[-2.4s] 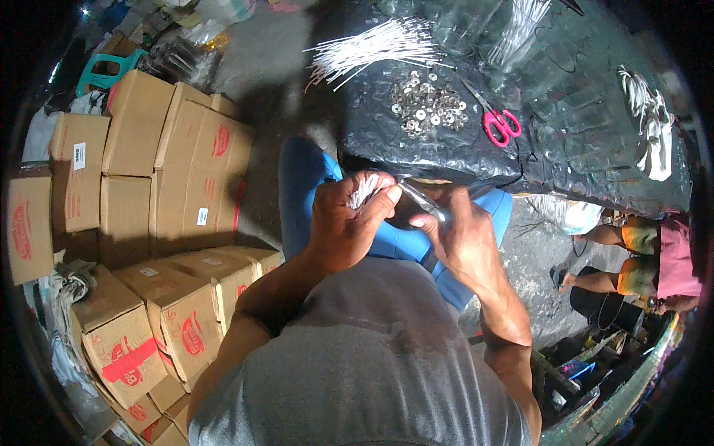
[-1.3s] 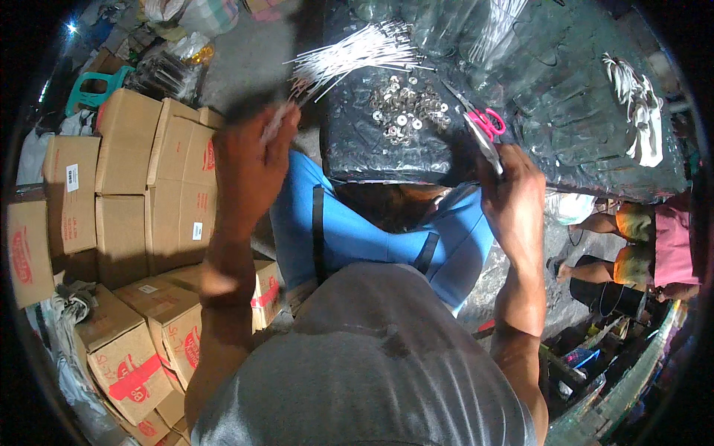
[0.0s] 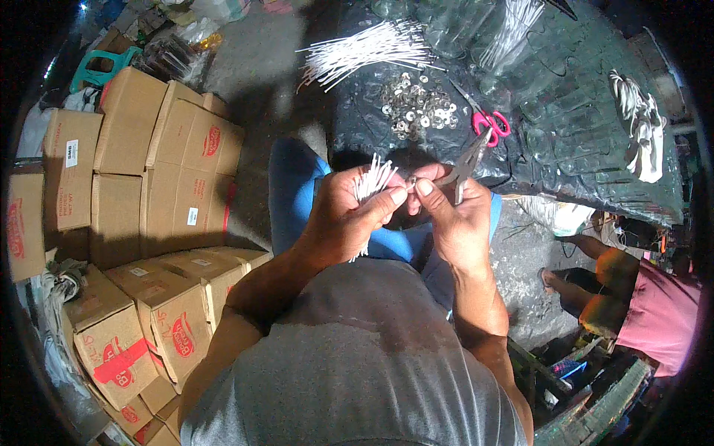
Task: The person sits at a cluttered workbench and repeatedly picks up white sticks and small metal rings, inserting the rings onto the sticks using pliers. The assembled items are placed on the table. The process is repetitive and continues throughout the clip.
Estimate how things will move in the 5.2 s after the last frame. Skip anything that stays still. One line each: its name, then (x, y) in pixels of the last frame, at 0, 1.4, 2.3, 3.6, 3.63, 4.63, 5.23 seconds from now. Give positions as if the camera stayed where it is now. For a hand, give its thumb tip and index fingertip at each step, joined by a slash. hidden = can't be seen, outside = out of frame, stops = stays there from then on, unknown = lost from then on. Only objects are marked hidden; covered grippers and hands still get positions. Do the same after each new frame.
metal needle-nose pliers: (465, 167) (457, 174) (452, 203) (493, 199) (488, 200) (445, 200) (449, 188)
bundle of white sticks: (373, 184) (368, 185) (363, 180) (304, 183) (303, 175) (342, 194) (359, 195)
single white stick: hidden hidden hidden (397, 186) (395, 182) (351, 243) (355, 245)
small metal ring: (411, 184) (407, 180) (403, 179) hidden hidden hidden (396, 202)
left hand: (401, 192)/(403, 187) (399, 188)/(403, 189) (392, 183)/(396, 186) (340, 185)/(341, 188) (336, 178)/(339, 181) (379, 209)/(377, 186) (388, 208)/(385, 205)
right hand: (420, 182)/(414, 179) (411, 184)/(409, 176) (405, 186)/(409, 177) (464, 198)/(463, 196) (459, 202)/(457, 200) (396, 209)/(401, 200) (406, 194)/(407, 191)

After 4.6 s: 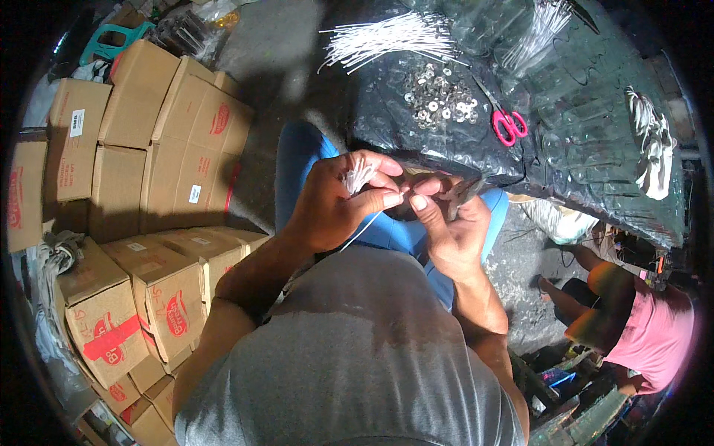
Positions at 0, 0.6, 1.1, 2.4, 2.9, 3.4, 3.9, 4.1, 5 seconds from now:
metal needle-nose pliers: (461, 193) (465, 182) (461, 179) (439, 195) (421, 188) (429, 192) (448, 182) (428, 203) (369, 213)
bundle of white sticks: (357, 177) (374, 181) (368, 179) (362, 167) (362, 170) (371, 178) (349, 125) (350, 156) (352, 228)
single white stick: (363, 229) (365, 231) (360, 233) (358, 225) (358, 227) (347, 240) (391, 111) hidden hidden
small metal ring: hidden (411, 191) (408, 186) (405, 167) (400, 170) hidden hidden hidden hidden
left hand: (394, 196)/(394, 173) (403, 196)/(399, 193) (397, 192)/(398, 197) (391, 178)/(408, 164) (392, 180)/(406, 167) (398, 178)/(407, 168) (366, 127)/(373, 104) (391, 26)/(393, 7) (357, 233)/(356, 220)
right hand: (411, 198)/(416, 189) (422, 184)/(423, 181) (417, 187)/(412, 180) (432, 214)/(449, 213) (425, 216)/(439, 200) (420, 209)/(444, 186) (445, 194)/(454, 173) (426, 215)/(432, 213) (378, 225)/(379, 218)

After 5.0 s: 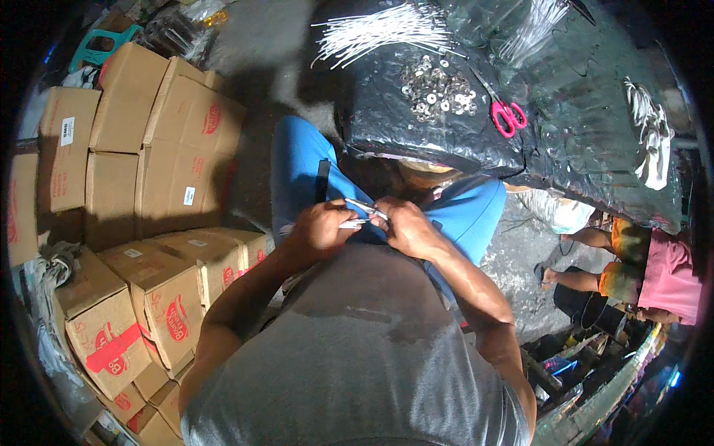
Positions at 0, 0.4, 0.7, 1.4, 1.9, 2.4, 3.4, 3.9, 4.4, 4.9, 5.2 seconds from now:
metal needle-nose pliers: (367, 209) (486, 126) (460, 96) (490, 120) (490, 123) (480, 133) (433, 154) (437, 158) (497, 114) (463, 85) (491, 93)
bundle of white sticks: (350, 224) (376, 182) (383, 128) (385, 143) (389, 151) (384, 145) (363, 134) (377, 143) (372, 33) (374, 99) (373, 109)
small metal ring: hidden hidden hidden (444, 138) (437, 140) (429, 140) (407, 132) hidden hidden hidden hidden
left hand: (356, 229)/(354, 216) (394, 180)/(396, 167) (408, 141)/(410, 137) (420, 150)/(420, 149) (422, 152)/(430, 151) (417, 147)/(419, 144) (403, 139)/(414, 123) (408, 148)/(416, 128) (372, 36)/(367, 20) (390, 101)/(406, 92) (386, 87)/(401, 81)
right hand: (376, 220)/(378, 213) (488, 152)/(493, 138) (481, 116)/(484, 109) (448, 143)/(447, 132) (442, 143)/(439, 136) (434, 143)/(435, 139) (436, 180)/(464, 185) (429, 176)/(450, 171) (497, 145)/(500, 132) (485, 105)/(484, 93) (482, 122)/(485, 115)

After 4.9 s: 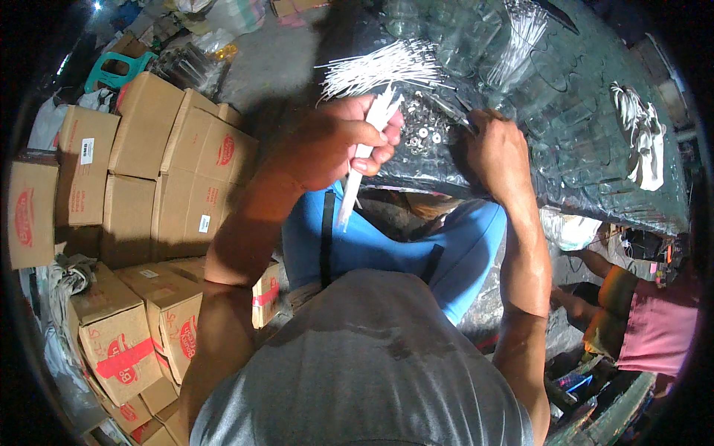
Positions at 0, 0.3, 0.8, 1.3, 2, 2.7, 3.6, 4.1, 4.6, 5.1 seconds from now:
metal needle-nose pliers: (454, 115) (478, 120) (414, 238) (388, 192) hidden hidden (462, 161) (508, 131) (450, 122) (509, 145)
bundle of white sticks: (369, 136) (370, 145) (312, 242) (287, 214) (240, 213) (246, 218) (380, 179) (401, 157) (399, 147) (404, 145)
left hand: (382, 138)/(397, 128) (381, 124)/(394, 117) (310, 210)/(319, 207) (296, 205)/(301, 208) (248, 210)/(252, 213) (259, 217)/(261, 219) (389, 194)/(385, 182) (427, 174)/(425, 171) (429, 170)/(430, 166) (443, 163)/(442, 156)
right hand: (475, 132)/(474, 121) (471, 148)/(474, 142) (411, 255)/(410, 252) (385, 203)/(394, 203) (398, 206)/(401, 198) (394, 202)/(396, 197) (438, 191)/(428, 190) (499, 158)/(502, 150) (467, 143)/(474, 135) (465, 151)/(465, 147)

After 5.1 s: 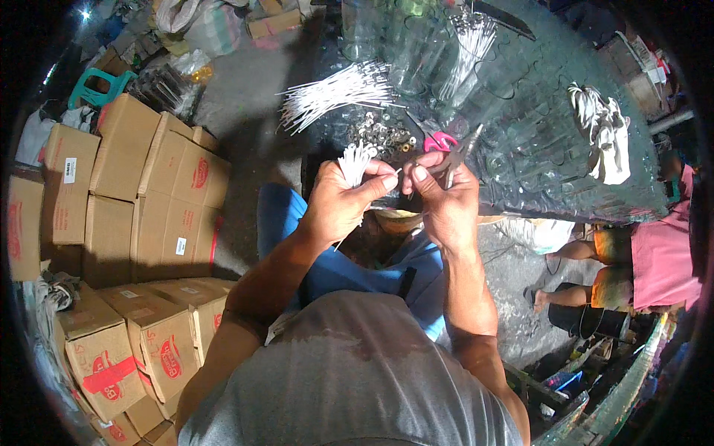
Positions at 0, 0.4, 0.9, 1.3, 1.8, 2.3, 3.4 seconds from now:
metal needle-nose pliers: (457, 157) (448, 160) (441, 163) (442, 163) (436, 172) (427, 198) (406, 205)
bundle of white sticks: (355, 165) (362, 163) (366, 164) (365, 164) (361, 160) (345, 161) (355, 192)
small metal ring: hidden (402, 168) (400, 170) (402, 169) (397, 171) (383, 165) hidden
left hand: (392, 180)/(392, 173) (392, 178)/(399, 176) (392, 178)/(401, 181) (394, 178)/(399, 178) (390, 176)/(393, 177) (380, 174)/(387, 157) (374, 195)/(381, 183)
right hand: (414, 167)/(414, 163) (406, 171)/(404, 164) (405, 173)/(403, 167) (405, 172)/(403, 167) (402, 175)/(403, 166) (420, 215)/(448, 227) (400, 223)/(418, 215)

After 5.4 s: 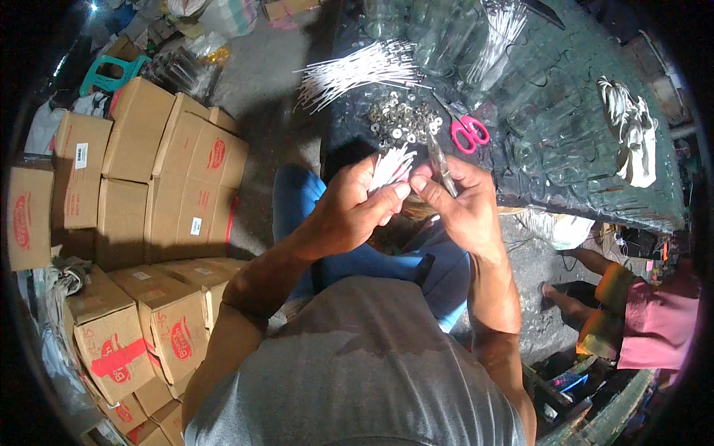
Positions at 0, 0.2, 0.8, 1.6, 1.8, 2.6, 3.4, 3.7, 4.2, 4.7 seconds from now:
metal needle-nose pliers: (441, 165) (457, 159) (462, 149) (460, 155) (459, 160) (421, 175) (416, 178) (417, 179) (467, 124) (414, 109)
bundle of white sticks: (389, 169) (388, 171) (383, 171) (379, 164) (376, 165) (354, 157) (354, 160) (358, 163) (315, 136) (316, 91)
small metal ring: hidden (421, 177) (417, 172) (411, 168) (409, 169) (393, 156) (389, 159) hidden hidden hidden
left hand: (403, 185)/(406, 180) (403, 186)/(403, 186) (403, 180)/(409, 180) (396, 177)/(405, 180) (393, 176)/(400, 179) (382, 162)/(389, 167) (382, 165)/(386, 170) (386, 168)/(389, 171) (327, 141)/(324, 137) (329, 103)/(323, 98)
right hand: (419, 180)/(417, 175) (424, 177)/(422, 171) (422, 174)/(419, 164) (417, 172)/(413, 169) (416, 172)/(416, 166) (428, 200)/(447, 189) (413, 202)/(442, 200) (411, 197)/(439, 190) (473, 148)/(485, 146) (445, 135)/(441, 117)

